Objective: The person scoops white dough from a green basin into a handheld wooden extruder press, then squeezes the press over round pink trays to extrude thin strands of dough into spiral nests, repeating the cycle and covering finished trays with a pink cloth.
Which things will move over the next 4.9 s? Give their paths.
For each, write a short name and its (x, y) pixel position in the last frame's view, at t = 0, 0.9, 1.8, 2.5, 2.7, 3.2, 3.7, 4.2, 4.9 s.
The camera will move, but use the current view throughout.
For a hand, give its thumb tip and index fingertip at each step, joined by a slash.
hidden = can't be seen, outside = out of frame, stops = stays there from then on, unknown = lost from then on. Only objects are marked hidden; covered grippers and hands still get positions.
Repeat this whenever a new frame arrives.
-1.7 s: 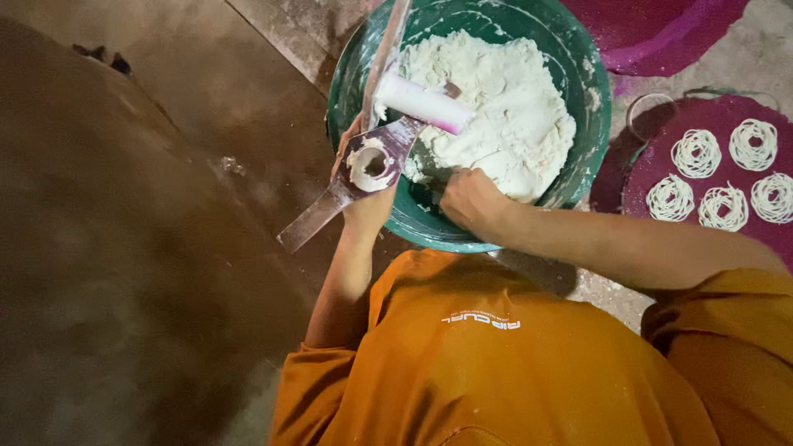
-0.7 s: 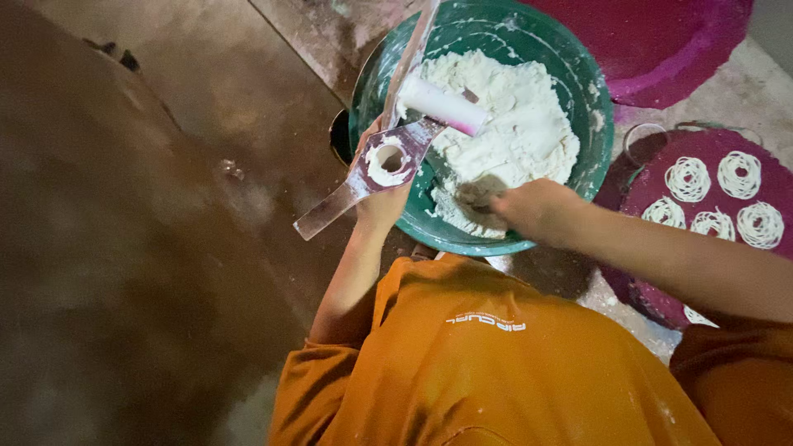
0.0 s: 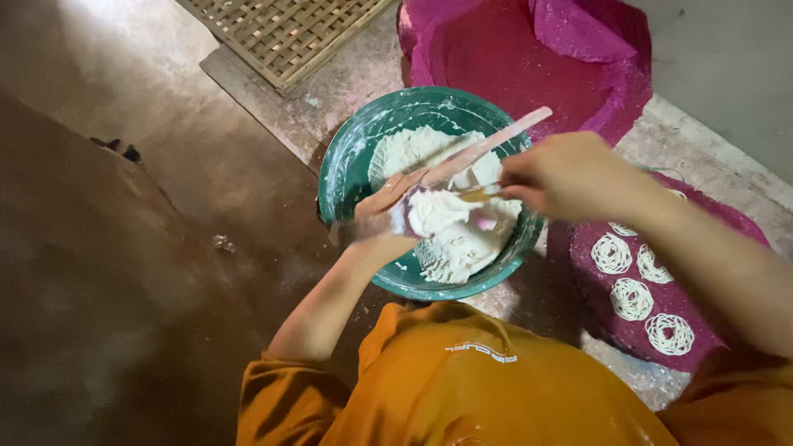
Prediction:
wooden dough extruder press: (421, 204) (396, 156) (421, 187) (423, 195) (396, 186) (388, 175) (395, 187) (377, 170) (412, 161)
flat wooden spatula: (477, 193) (484, 170) hidden hidden (454, 184) (466, 163) (450, 186) (449, 181) (451, 206)
left hand: (436, 210)/(435, 181) (416, 175)/(396, 134) (443, 223)/(440, 183) (451, 225)/(447, 180) (424, 200)/(418, 166) (408, 189)/(390, 139) (419, 210)/(401, 175) (405, 178)/(390, 141) (408, 203)/(420, 174)
right hand: (509, 199)/(512, 195) (499, 199)/(483, 176) (461, 206)/(462, 201) (464, 213)/(463, 206) (523, 196)/(513, 188) (528, 174)/(523, 171) (510, 196)/(493, 187) (497, 204)/(490, 192) (469, 189)/(462, 150)

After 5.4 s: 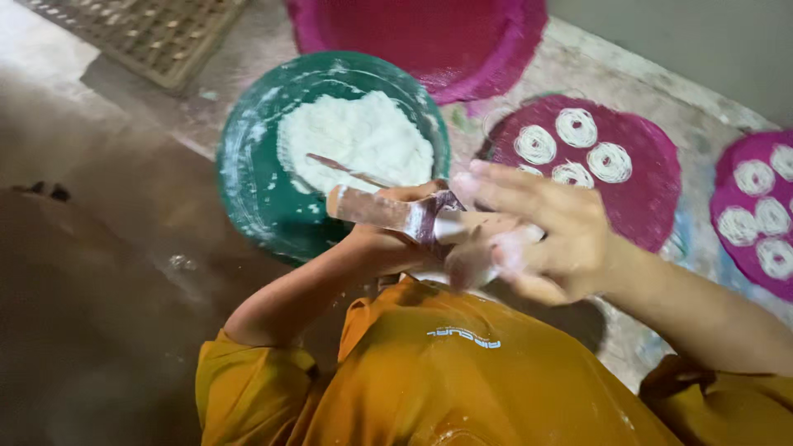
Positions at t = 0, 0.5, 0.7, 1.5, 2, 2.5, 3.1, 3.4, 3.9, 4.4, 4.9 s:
wooden dough extruder press: (434, 223) (579, 215) (684, 232) (658, 235) (650, 219) (624, 205) (639, 196) (626, 196) (653, 190) (683, 242) (677, 230)
left hand: (449, 256)/(465, 214) (541, 227)/(552, 176) (499, 201)/(458, 153) (534, 108)/(522, 83) (594, 140)/(620, 120) (560, 110)/(569, 115) (569, 106)/(589, 108) (569, 113)/(591, 132) (546, 180)/(553, 166) (622, 132)/(639, 149) (619, 136)/(626, 149)
right hand: (498, 254)/(500, 233) (614, 314)/(576, 237) (650, 321)/(627, 260) (704, 300)/(628, 279) (707, 264)/(642, 274) (654, 247)/(628, 293) (668, 237)/(652, 282) (655, 233)/(634, 269) (680, 232)/(645, 250) (716, 290)/(671, 320) (704, 265)/(691, 315)

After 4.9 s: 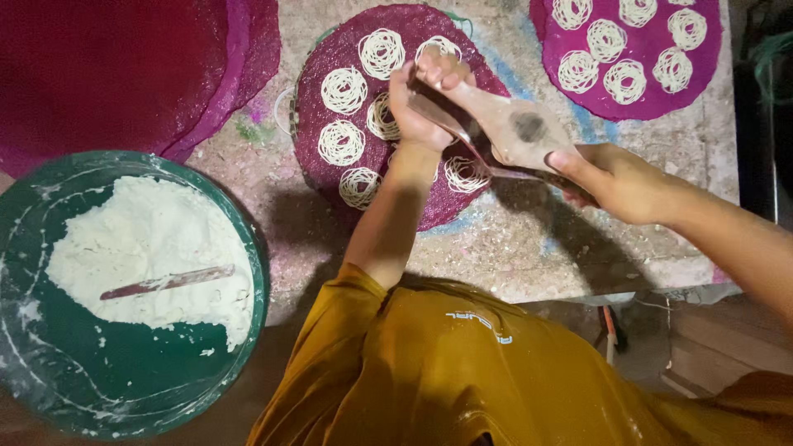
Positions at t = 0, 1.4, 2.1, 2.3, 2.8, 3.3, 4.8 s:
wooden dough extruder press: (514, 130) (539, 116) (519, 78) (506, 73) (519, 60) (539, 38) (619, 132)
round pink mesh cloth: (111, 72) (111, 72) (111, 72) (111, 72) (111, 72) (111, 72) (390, 96)
left hand: (410, 60)/(423, 73) (441, 90)/(449, 65) outside/(427, 26) outside/(418, 15) outside (450, 61)/(457, 41) (409, 172)/(438, 131)
right hand: (552, 155)/(570, 196) (586, 150)/(561, 188) (559, 99)/(576, 141) (546, 97)/(561, 140) (556, 83)/(569, 119) (569, 71)/(567, 99) (623, 208)/(576, 172)

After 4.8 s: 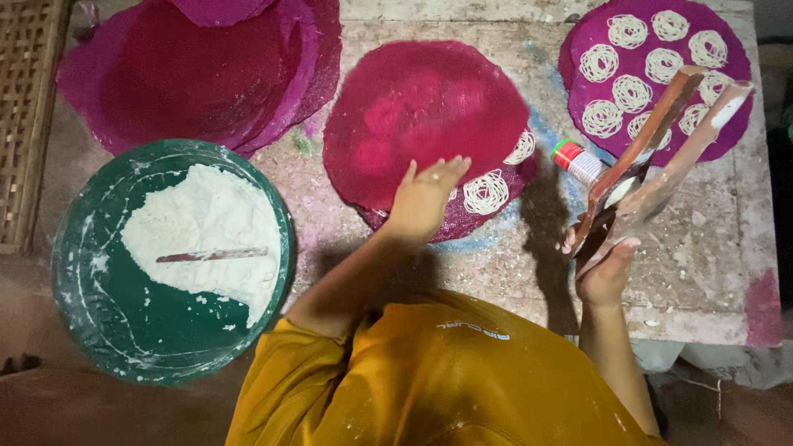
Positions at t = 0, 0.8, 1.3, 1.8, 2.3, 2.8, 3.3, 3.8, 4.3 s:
wooden dough extruder press: (638, 173) (450, 172) (433, 156) (432, 145) (430, 139) (313, 246) (216, 410) (222, 264) (184, 282)
flat wooden spatula: (212, 255) (212, 255) (212, 255) (212, 255) (212, 255) (212, 255) (212, 255) (212, 255) (241, 232)
round pink mesh cloth: (424, 124) (430, 142) stops
left hand: (434, 193)/(464, 159) (322, 118)/(357, 132) (317, 126)/(348, 141) (312, 114)/(347, 128) (376, 144)/(403, 146) (368, 275)/(371, 240) outside (236, 304)/(245, 288) (206, 318)/(203, 303)
right hand: (640, 246)/(596, 211) (493, 179)/(506, 221) (459, 169)/(483, 171) (466, 160)/(497, 161) (465, 159)/(480, 154) (398, 273)/(424, 212) (303, 371)/(321, 342) (202, 211)/(154, 207) (292, 237)/(272, 228)

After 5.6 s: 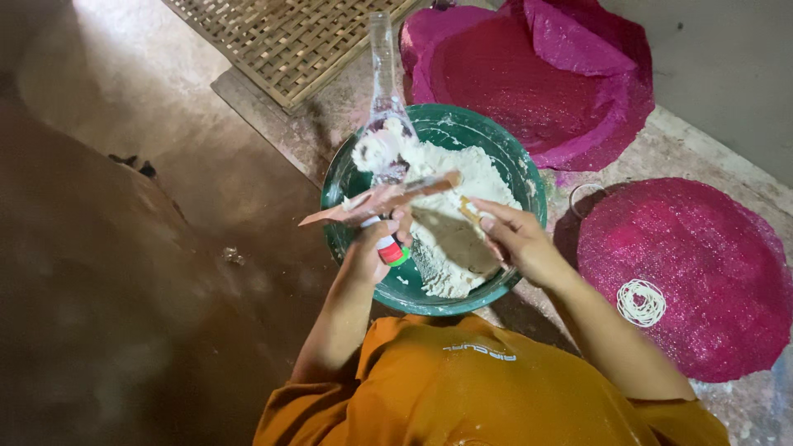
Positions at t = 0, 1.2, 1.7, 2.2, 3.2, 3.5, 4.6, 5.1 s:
wooden dough extruder press: (384, 186) (387, 188) (362, 178) (391, 181) (337, 187) (337, 189) (406, 213) (387, 193)
flat wooden spatula: (477, 221) (452, 195) (454, 161) (463, 176) (421, 225) (464, 266) (446, 225) (457, 202)
left hand: (389, 228)/(395, 199) (407, 216)/(394, 171) (373, 218)/(372, 198) (399, 218)/(403, 204) (359, 192)/(323, 165) (360, 192)/(324, 165) (424, 231)/(422, 198) (413, 204)/(406, 170)
right hand: (486, 224)/(470, 203) (496, 206)/(472, 188) (531, 203)/(512, 176) (512, 217)/(504, 194) (477, 227)/(445, 218) (504, 269)/(467, 259) (525, 231)/(496, 211) (530, 221)/(514, 209)

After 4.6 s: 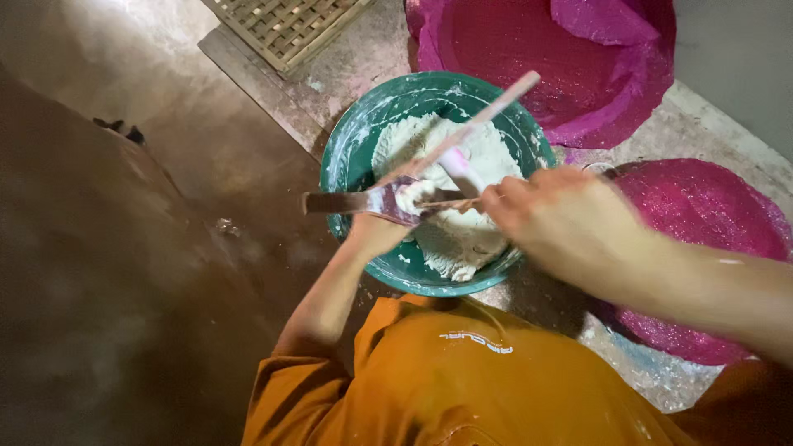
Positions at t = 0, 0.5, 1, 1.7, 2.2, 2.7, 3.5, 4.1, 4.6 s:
wooden dough extruder press: (409, 188) (390, 167) (404, 166) (384, 135) (403, 165) (312, 117) (595, 315) outside outside
flat wooden spatula: (452, 203) (465, 178) (468, 183) (442, 160) (442, 184) (451, 168) (434, 175) stops
round pink mesh cloth: (688, 254) (688, 254) (688, 254) (688, 254) (688, 254) (688, 254) (688, 254) (659, 247) (655, 259)
left hand: (427, 208)/(426, 173) (417, 179)/(410, 143) (424, 180)/(402, 133) (400, 158)/(383, 123) (390, 163)/(377, 123) (343, 161)/(339, 147) (575, 337)/(595, 315) (625, 175)/(608, 143) (567, 264)/(562, 238)
right hand: (536, 211)/(506, 190) (543, 201)/(527, 188) (506, 202)/(483, 181) (471, 189)/(459, 159) (467, 200)/(460, 187) (498, 191)/(479, 159) (631, 360)/(667, 330) outside/(746, 397) outside/(735, 389)

